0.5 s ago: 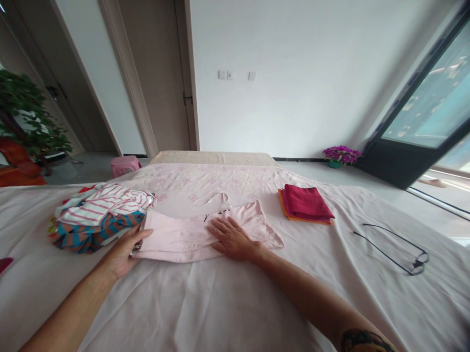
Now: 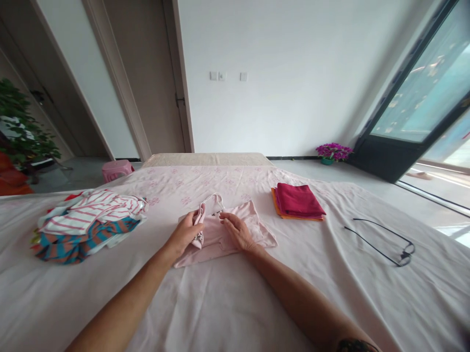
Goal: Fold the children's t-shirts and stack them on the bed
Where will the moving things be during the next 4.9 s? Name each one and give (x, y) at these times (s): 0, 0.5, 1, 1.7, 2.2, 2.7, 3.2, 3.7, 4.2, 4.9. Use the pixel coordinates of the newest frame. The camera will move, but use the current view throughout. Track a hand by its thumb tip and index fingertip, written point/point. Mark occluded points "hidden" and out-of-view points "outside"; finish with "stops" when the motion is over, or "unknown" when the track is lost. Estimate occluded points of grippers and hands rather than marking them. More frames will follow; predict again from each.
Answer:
pink printed t-shirt: (217, 237) (223, 234) (220, 236) (203, 239) (205, 237) (205, 237) (206, 236) (205, 237) (204, 238) (199, 236)
right hand: (225, 219)/(220, 217) (227, 218)/(222, 211) (218, 236)/(212, 224) (238, 220)/(229, 214) (236, 225)/(227, 221) (236, 224)/(228, 222) (238, 225)/(229, 220) (239, 221)/(231, 216) (245, 222)/(238, 221) (241, 238)/(242, 238)

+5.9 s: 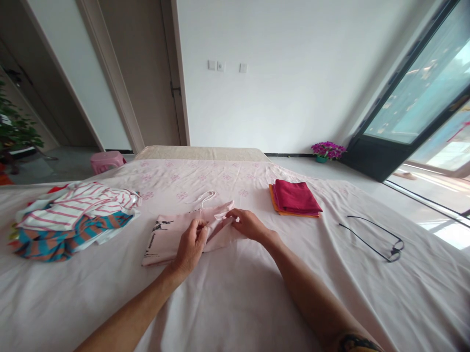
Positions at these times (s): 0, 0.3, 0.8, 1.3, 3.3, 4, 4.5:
pink printed t-shirt: (192, 233) (191, 232) (191, 232) (192, 231) (191, 233) (205, 228) (224, 220)
left hand: (205, 228)/(207, 228) (217, 242)/(222, 237) (226, 258)/(232, 240) (212, 241)/(218, 241) (162, 235)/(159, 228) (195, 214)/(191, 203) (237, 213)/(230, 200)
right hand: (237, 224)/(227, 219) (238, 222)/(235, 217) (226, 227)/(223, 213) (232, 227)/(228, 222) (216, 236)/(215, 219) (201, 261)/(199, 233) (240, 204)/(229, 210)

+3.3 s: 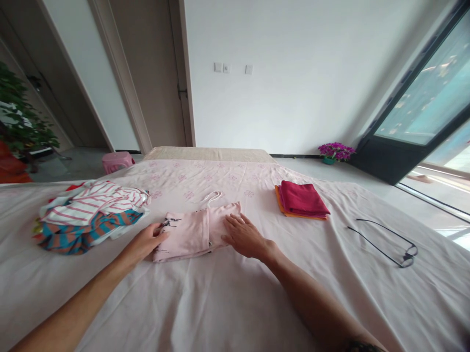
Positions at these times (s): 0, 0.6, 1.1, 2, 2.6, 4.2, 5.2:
pink printed t-shirt: (198, 232) (213, 227) (234, 220) (229, 220) (230, 227) (245, 232) (305, 198)
left hand: (171, 233)/(168, 226) (203, 213)/(199, 203) (244, 214)/(236, 201) (244, 234)/(240, 217) (222, 258)/(228, 240) (235, 235)/(233, 218) (233, 232)/(231, 220)
right hand: (222, 236)/(222, 219) (209, 259)/(207, 232) (246, 204)/(236, 210) (238, 224)/(232, 214) (241, 223)/(242, 209) (254, 217)/(245, 223) (310, 189)/(307, 185)

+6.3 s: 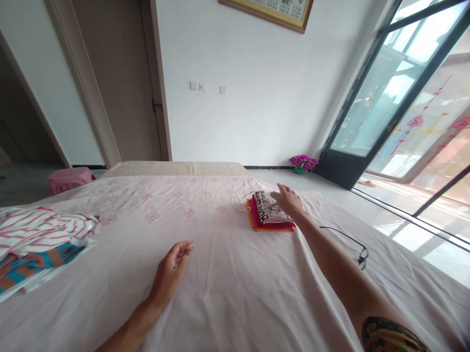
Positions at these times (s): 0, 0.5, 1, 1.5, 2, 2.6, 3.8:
white shirt with red stripes: (38, 231) (38, 231) (38, 231) (29, 230) (104, 241) (172, 251) (165, 255)
left hand: (190, 256)/(191, 245) (193, 266)/(201, 255) (186, 262)/(195, 250) (30, 233)/(27, 223) unknown
right hand: (275, 192)/(279, 184) (258, 202)/(259, 195) (249, 202)/(249, 194) (216, 239)/(212, 229) (215, 239)/(212, 230) (215, 238)/(212, 232) (180, 254)/(179, 247)

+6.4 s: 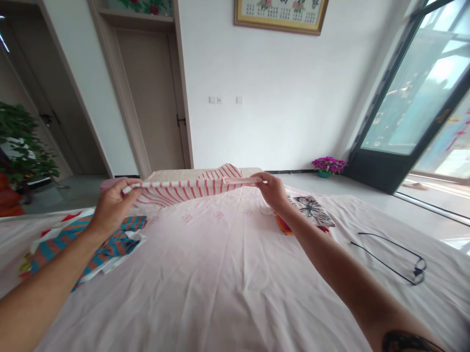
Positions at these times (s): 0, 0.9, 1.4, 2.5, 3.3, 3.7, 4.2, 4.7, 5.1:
white shirt with red stripes: (195, 188) (204, 254) (205, 258) (204, 258) (204, 253) (202, 256) (203, 258) (207, 248) (208, 241)
right hand: (256, 181)/(251, 179) (277, 264)/(270, 268) (212, 243)/(214, 226) (237, 228)/(240, 217) (228, 250)/(229, 233) (260, 257)/(256, 250) (276, 274)/(271, 277) (257, 231)/(260, 237) (254, 232)/(257, 235)

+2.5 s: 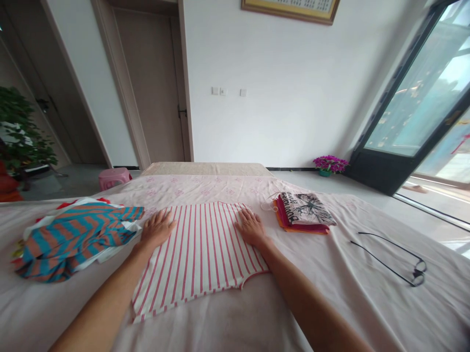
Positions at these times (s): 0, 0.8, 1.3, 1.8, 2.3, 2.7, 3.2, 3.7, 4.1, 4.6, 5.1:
white shirt with red stripes: (202, 251) (201, 247) (200, 249) (200, 252) (205, 241) (206, 235) (206, 235) (204, 235) (203, 237) (202, 257) (205, 253)
left hand: (174, 221)/(170, 212) (177, 273)/(182, 251) (147, 320)/(159, 291) (136, 312)/(146, 307) (152, 240)/(152, 244) (161, 234)/(159, 237) (200, 245)/(201, 231) (180, 254)/(184, 236) (153, 268)/(167, 267) (149, 286)/(158, 287) (186, 262)/(190, 241)
right hand: (236, 223)/(240, 212) (227, 245)/(228, 228) (259, 253)/(255, 246) (275, 271)/(269, 273) (257, 227)/(260, 233) (254, 228)/(257, 231) (222, 243)/(221, 226) (242, 237)/(242, 223) (257, 253)/(249, 250) (268, 264)/(255, 266) (227, 257)/(222, 237)

